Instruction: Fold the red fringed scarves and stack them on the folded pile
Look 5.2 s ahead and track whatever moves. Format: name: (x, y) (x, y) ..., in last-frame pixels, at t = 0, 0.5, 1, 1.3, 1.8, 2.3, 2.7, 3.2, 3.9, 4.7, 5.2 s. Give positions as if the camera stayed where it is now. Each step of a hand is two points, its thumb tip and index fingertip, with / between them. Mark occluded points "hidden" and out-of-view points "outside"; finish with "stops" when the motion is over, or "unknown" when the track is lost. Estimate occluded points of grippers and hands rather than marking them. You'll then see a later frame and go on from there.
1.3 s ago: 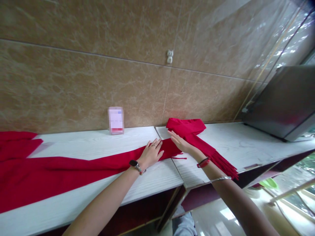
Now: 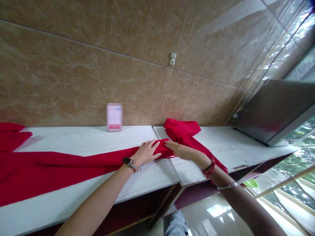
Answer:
left hand: (161, 154)/(160, 142) (160, 155)/(163, 146) (160, 157)/(164, 149) (160, 155)/(164, 149) (157, 155)/(158, 145) (159, 156)/(161, 149) (158, 153)/(157, 153) (161, 157)/(161, 156) (159, 155)/(159, 146) (149, 147)/(148, 138) (58, 165)/(65, 151)
right hand: (174, 152)/(162, 146) (175, 149)/(166, 145) (177, 156)/(168, 150) (172, 148)/(166, 142) (163, 150)/(160, 145) (170, 155)/(164, 150) (172, 153)/(164, 150) (172, 153)/(166, 153) (166, 152)/(162, 144) (160, 152)/(157, 149) (104, 165)/(100, 152)

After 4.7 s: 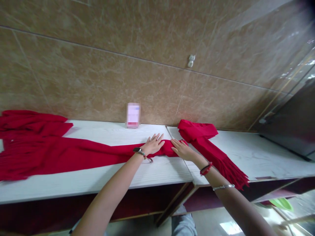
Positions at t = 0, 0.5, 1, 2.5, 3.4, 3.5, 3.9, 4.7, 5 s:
red fringed scarf: (107, 155) (107, 157) (107, 157) (103, 158) (103, 158) (104, 158) (104, 159) (103, 160) (108, 158)
left hand: (163, 144)/(163, 136) (91, 150)/(96, 139) (68, 151)/(72, 142) (44, 157)/(58, 151) (57, 161)/(73, 154) (60, 158)/(74, 153) (55, 169)/(73, 162) (59, 173)/(76, 168) (101, 164)/(109, 156)
right hand: (174, 150)/(170, 147) (125, 154)/(122, 143) (122, 154)/(119, 146) (124, 159)/(115, 157) (125, 160)/(116, 159) (125, 158)/(116, 156) (126, 163)/(116, 162) stops

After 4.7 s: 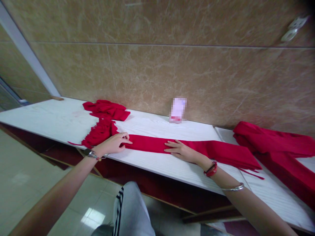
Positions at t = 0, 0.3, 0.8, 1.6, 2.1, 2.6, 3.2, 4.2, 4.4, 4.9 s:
red fringed scarf: (153, 144) (156, 144) (163, 141) (165, 137) (164, 138) (165, 138) (164, 137) (162, 139) stops
left hand: (126, 145)/(134, 144) (150, 146)/(156, 142) (161, 141)/(169, 139) (179, 144)/(188, 145) (179, 146)/(188, 144) (173, 138)/(178, 140) (171, 138)/(178, 141) (171, 144)/(182, 146) (174, 148)/(185, 146) (175, 144)/(183, 142)
right hand: (172, 154)/(163, 152) (172, 153)/(163, 150) (204, 147)/(198, 139) (214, 150)/(206, 145) (212, 152)/(202, 149) (213, 150)/(207, 149) (213, 148)/(207, 146) (215, 152)/(207, 150) (216, 153)/(202, 150) (202, 149)/(194, 145)

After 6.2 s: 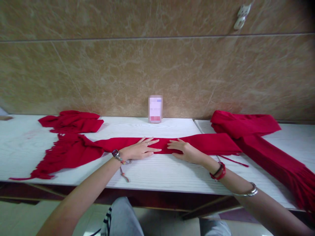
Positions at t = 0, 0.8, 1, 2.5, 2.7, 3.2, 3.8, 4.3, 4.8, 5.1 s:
red fringed scarf: (140, 146) (137, 146) (138, 146) (137, 147) (138, 146) (139, 145) (136, 148) (132, 147) (129, 148) (127, 148)
left hand: (153, 153)/(161, 150) (145, 151)/(148, 151) (143, 149)/(148, 151) (151, 151)/(153, 139) (151, 151)/(153, 139) unknown
right hand: (172, 154)/(165, 150) (169, 153)/(163, 151) (170, 151)/(163, 150) (155, 150)/(155, 140) (167, 149)/(166, 142) (215, 144)/(208, 141) (156, 147)/(155, 139) (150, 151)/(148, 142) (147, 151)/(144, 143) (126, 157)/(123, 147)

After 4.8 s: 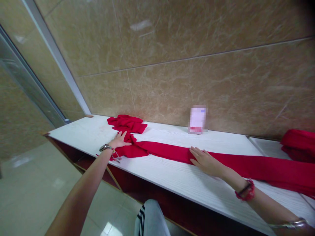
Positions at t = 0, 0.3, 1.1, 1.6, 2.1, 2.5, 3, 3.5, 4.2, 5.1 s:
right hand: (189, 159)/(185, 149) (170, 159)/(165, 149) (171, 158)/(167, 152) (175, 158)/(168, 153) (177, 161)/(168, 157) (179, 160)/(168, 156) (177, 159)/(168, 157) (178, 160)/(168, 158) (175, 164)/(167, 157) (205, 163)/(198, 155)

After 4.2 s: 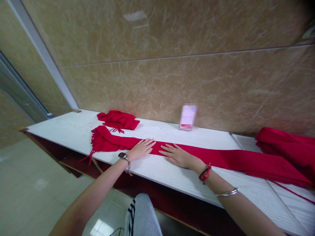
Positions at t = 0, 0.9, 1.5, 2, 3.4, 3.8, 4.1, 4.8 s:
red fringed scarf: (158, 148) (167, 148) (170, 148) (168, 149) (166, 150) (166, 150) (166, 150) (163, 150)
left hand: (152, 149)/(155, 144) (150, 148)/(155, 143) (180, 153)/(183, 146) (166, 155)/(169, 150) (155, 153)/(167, 153) (156, 155)/(167, 156) (158, 155)/(165, 155) (159, 154)/(161, 144)
right hand: (165, 159)/(158, 152) (193, 158)/(187, 150) (194, 156)/(190, 146) (179, 157)/(173, 152) (182, 160)/(175, 160) (181, 162)/(171, 159) (181, 162)/(172, 159) (164, 151)/(164, 143)

